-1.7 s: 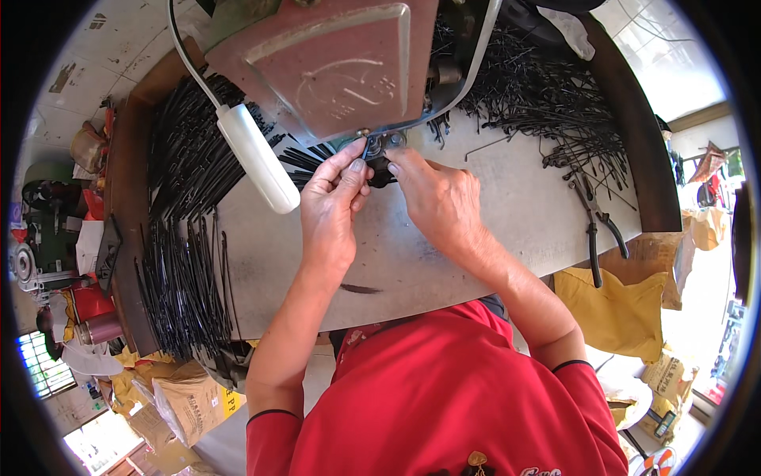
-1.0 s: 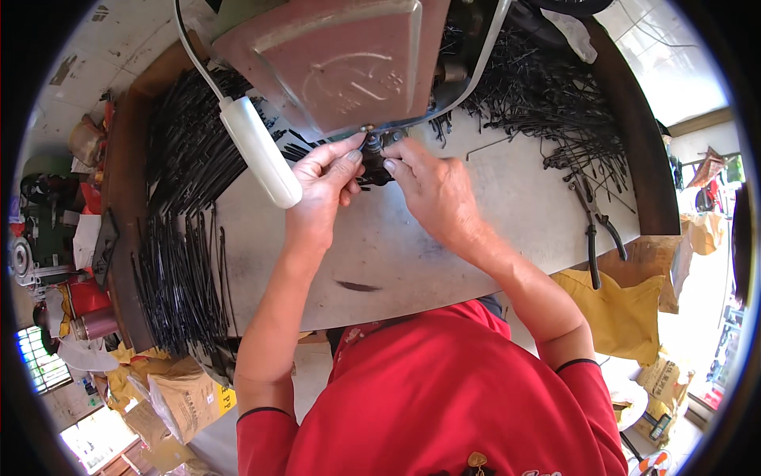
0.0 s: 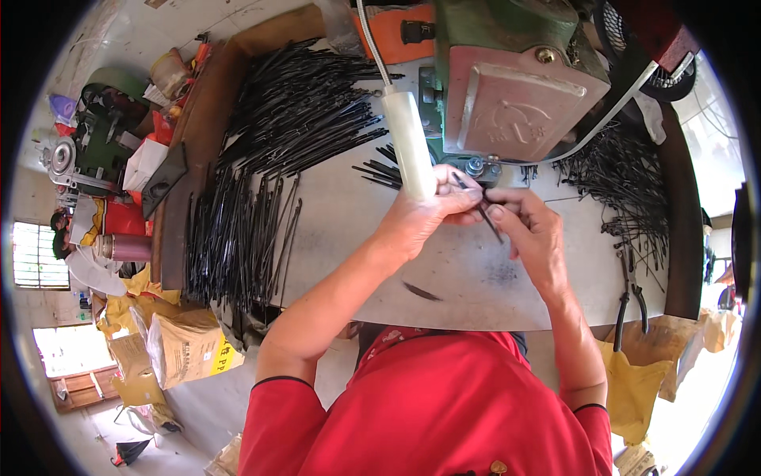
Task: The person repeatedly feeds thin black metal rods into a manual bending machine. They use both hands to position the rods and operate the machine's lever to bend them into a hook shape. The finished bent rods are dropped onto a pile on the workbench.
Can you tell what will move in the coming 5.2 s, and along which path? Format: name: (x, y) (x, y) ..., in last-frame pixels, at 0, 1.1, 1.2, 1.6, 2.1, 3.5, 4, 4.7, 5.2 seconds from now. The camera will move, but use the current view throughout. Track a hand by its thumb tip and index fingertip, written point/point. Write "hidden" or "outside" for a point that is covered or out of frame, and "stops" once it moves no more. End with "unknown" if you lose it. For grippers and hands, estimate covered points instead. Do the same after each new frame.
short black metal rod: (479, 208) (509, 233) (507, 221) (492, 204) (490, 204) (491, 207) (486, 206) hidden hidden
long black metal rod: hidden hidden hidden (441, 228) (439, 227) (448, 235) (434, 234) (415, 226) (413, 222)
left hand: (477, 190)/(476, 187) (388, 127)/(383, 118) (412, 143)/(407, 133) (461, 175)/(458, 161) (462, 173)/(460, 160) (465, 177)/(459, 168) (460, 176)/(459, 163) (434, 164)/(435, 151) (432, 162)/(433, 150)
right hand: (499, 211)/(493, 199) (505, 219)/(492, 222) (506, 205)/(489, 206) (491, 189)/(479, 190) (490, 187)/(477, 188) (488, 187)/(478, 192) (485, 184)/(475, 188) (469, 185)/(460, 186) (468, 184)/(460, 185)

